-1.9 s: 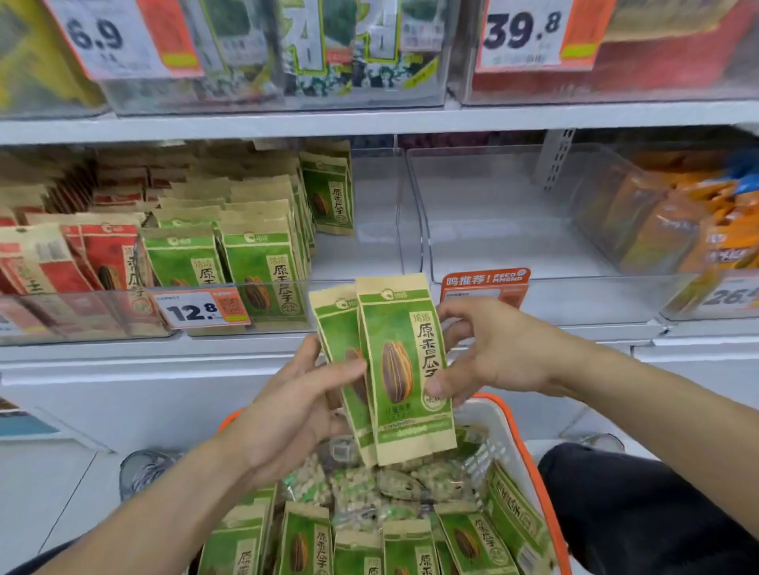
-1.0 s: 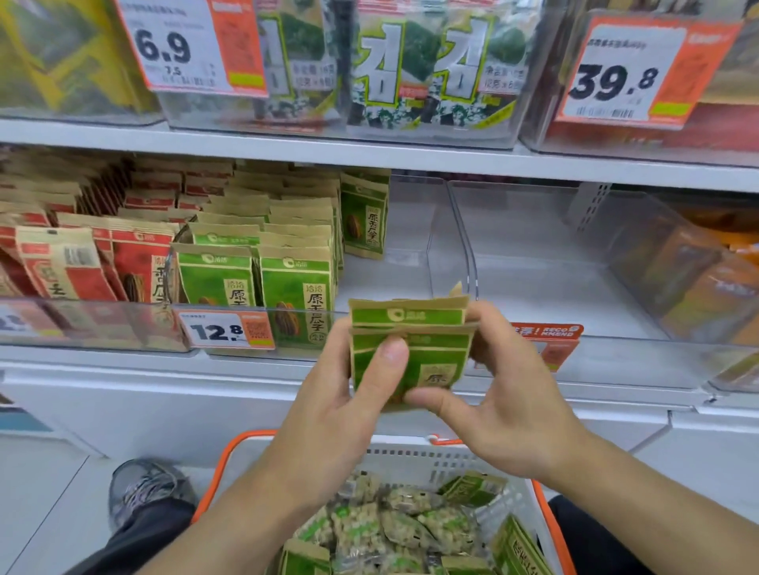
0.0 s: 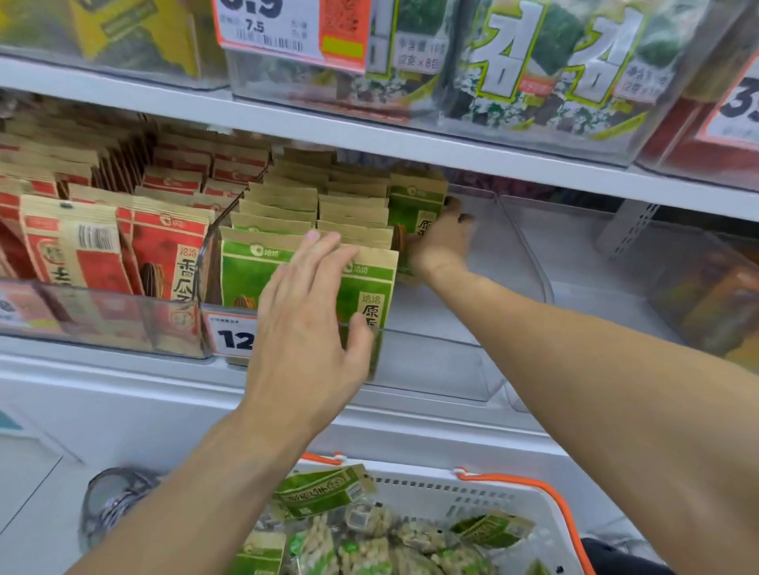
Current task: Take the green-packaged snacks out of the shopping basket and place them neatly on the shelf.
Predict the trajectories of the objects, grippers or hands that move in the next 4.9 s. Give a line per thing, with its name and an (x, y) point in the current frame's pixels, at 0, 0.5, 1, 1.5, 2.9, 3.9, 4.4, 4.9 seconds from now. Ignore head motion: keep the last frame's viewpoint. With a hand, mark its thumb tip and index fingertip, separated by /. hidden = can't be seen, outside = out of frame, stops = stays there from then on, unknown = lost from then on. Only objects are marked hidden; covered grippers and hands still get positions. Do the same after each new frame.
pair of green sunflower seed packets: (414, 223) (411, 236) (411, 235) (404, 238) stops
pair of green sunflower seed packets: hidden hidden hidden hidden outside (483, 542) (546, 442) (487, 424)
left hand: (359, 315)/(358, 247) (358, 320)/(355, 253) (357, 327)/(356, 247) (380, 347)/(394, 328) outside (430, 510)/(425, 507) (502, 384)/(483, 382) (467, 383)/(469, 365)
right hand: (408, 233)/(444, 207) (413, 255)/(435, 230) (410, 254)/(425, 250) (475, 282)/(477, 275) outside outside/(525, 491) (556, 428)/(541, 404) (493, 441)/(481, 366)

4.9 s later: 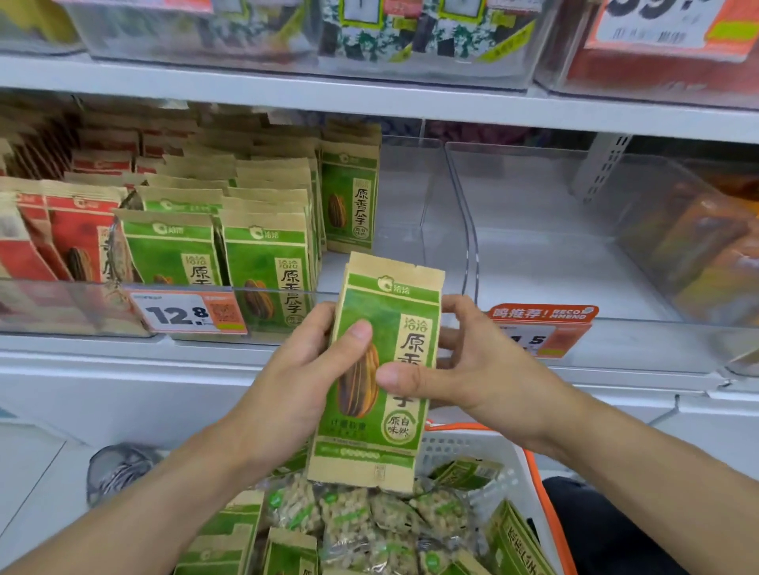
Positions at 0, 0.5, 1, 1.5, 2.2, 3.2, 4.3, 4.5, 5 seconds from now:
pair of green sunflower seed packets: (377, 371) (399, 208) (360, 197) (356, 207) (350, 216) stops
pair of green sunflower seed packets: hidden hidden hidden hidden hidden hidden outside outside (388, 573)
left hand: (364, 334)/(381, 317) (291, 279)/(281, 216) (280, 289)/(267, 201) (275, 288)/(265, 201) (271, 281)/(266, 200) (306, 480)/(294, 427) (322, 548)/(307, 510) (326, 566)/(291, 499) (355, 542)/(329, 551)
right hand: (388, 387)/(401, 317) (373, 253)/(423, 176) (345, 213)/(388, 179) (365, 229)/(375, 193) (377, 220)/(405, 201) (502, 565)/(512, 523) outside outside outside/(437, 572)

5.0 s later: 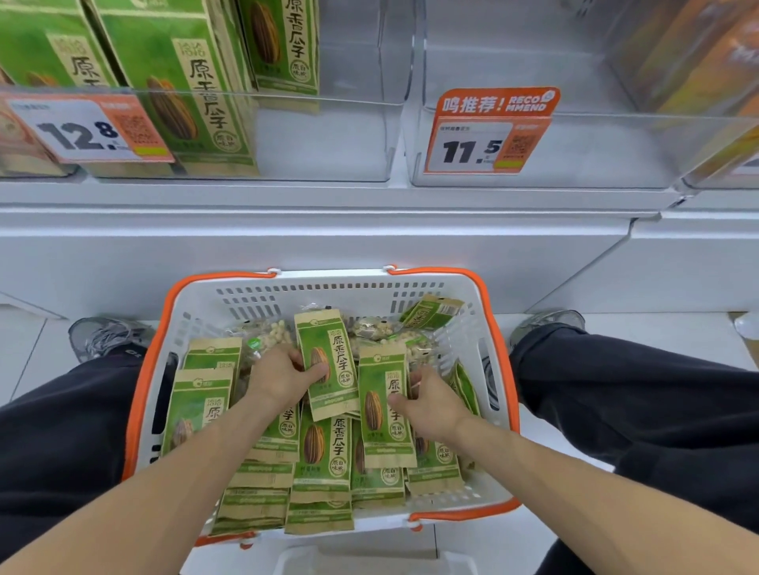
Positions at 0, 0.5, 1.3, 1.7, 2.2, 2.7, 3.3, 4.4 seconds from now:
pair of green sunflower seed packets: (358, 385) (385, 274) (299, 132) (246, 88) outside (288, 33) (281, 32) (275, 14)
left hand: (328, 367)/(305, 374) (354, 266)/(362, 248) (239, 31)/(296, 28) outside/(183, 19) (192, 58)/outside (217, 126)/(214, 52) (218, 119)/(217, 58) (313, 379)/(309, 367)
right hand: (386, 394)/(400, 383) (405, 277)/(415, 261) (302, 132)/(306, 98) (254, 146)/(245, 58) outside (281, 49)/outside (294, 40)/(314, 29) (393, 360)/(381, 342)

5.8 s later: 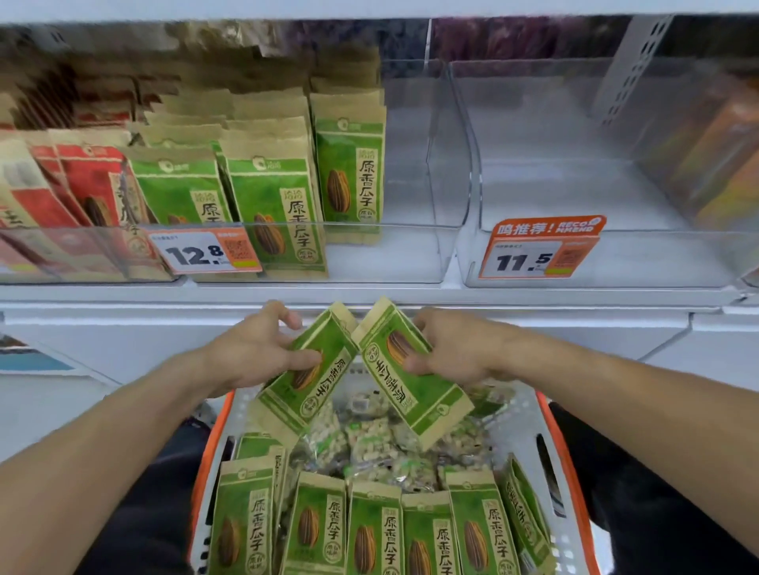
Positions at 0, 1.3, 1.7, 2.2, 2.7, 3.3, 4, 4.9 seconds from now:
pair of green sunflower seed packets: (358, 372) (335, 286) (364, 240) (366, 129) (365, 204) (354, 202) stops
pair of green sunflower seed packets: hidden hidden hidden hidden hidden hidden (311, 529) (310, 509)
left hand: (322, 357)/(304, 332) (332, 267)/(333, 259) (326, 214)/(343, 197) (297, 213)/(294, 155) (301, 247)/(294, 182) (311, 305)/(315, 292) (263, 488)/(257, 454) (276, 408)/(265, 418)
right hand: (400, 366)/(409, 340) (355, 265)/(394, 197) (339, 277)/(352, 205) (351, 162)/(381, 102) (362, 202)/(391, 173) (375, 231)/(365, 221) (364, 573)/(377, 490) (348, 523)/(371, 475)

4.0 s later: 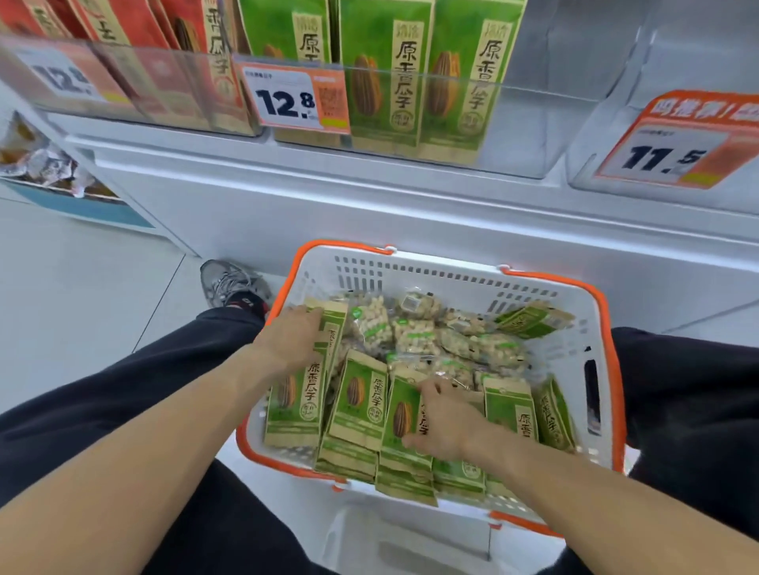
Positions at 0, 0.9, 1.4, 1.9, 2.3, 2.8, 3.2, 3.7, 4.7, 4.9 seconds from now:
pair of green sunflower seed packets: (356, 397) (361, 379) (445, 235) (474, 214) (488, 171) (549, 72) outside outside (484, 43) (484, 49)
left hand: (318, 356)/(314, 328) (341, 287)/(329, 294) (407, 168)/(403, 186) (450, 107)/(462, 132) (447, 2)/(476, 83) (516, 99)/(502, 51) (458, 37)/outside (424, 75)/outside (436, 70)/(422, 5) (431, 74)/(416, 10)
right hand: (399, 439)/(418, 381) (393, 398)/(415, 366) (472, 218)/(473, 175) (509, 176)/(493, 149) (516, 119)/(507, 94) (541, 108)/(525, 7) outside (487, 12)/outside (479, 13)/outside (480, 12)/outside

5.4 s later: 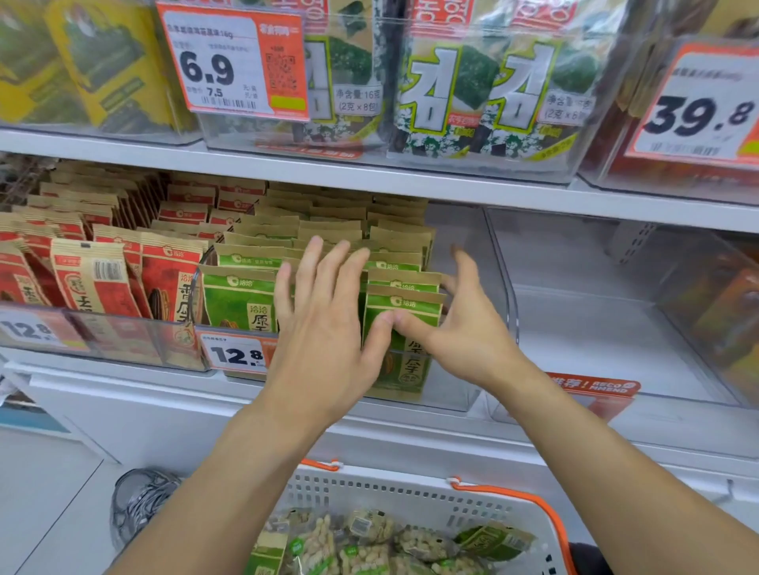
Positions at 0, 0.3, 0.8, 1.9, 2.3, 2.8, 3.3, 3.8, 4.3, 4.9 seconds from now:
pair of green sunflower seed packets: (403, 330) (402, 333) (387, 333) (381, 335) stops
pair of green sunflower seed packets: hidden hidden hidden hidden outside outside outside outside (476, 491) (483, 484)
left hand: (385, 309)/(364, 255) (381, 307)/(373, 264) (366, 307)/(367, 264) (335, 335)/(351, 306) outside outside outside (390, 562)/(401, 491) (485, 477)/(442, 417) (470, 518)/(456, 425)
right hand: (385, 316)/(436, 248) (373, 324)/(393, 286) (379, 336)/(393, 342) (398, 341)/(432, 276) outside outside outside (434, 513)/(451, 468) (460, 474)/(492, 422) (471, 547)/(460, 392)

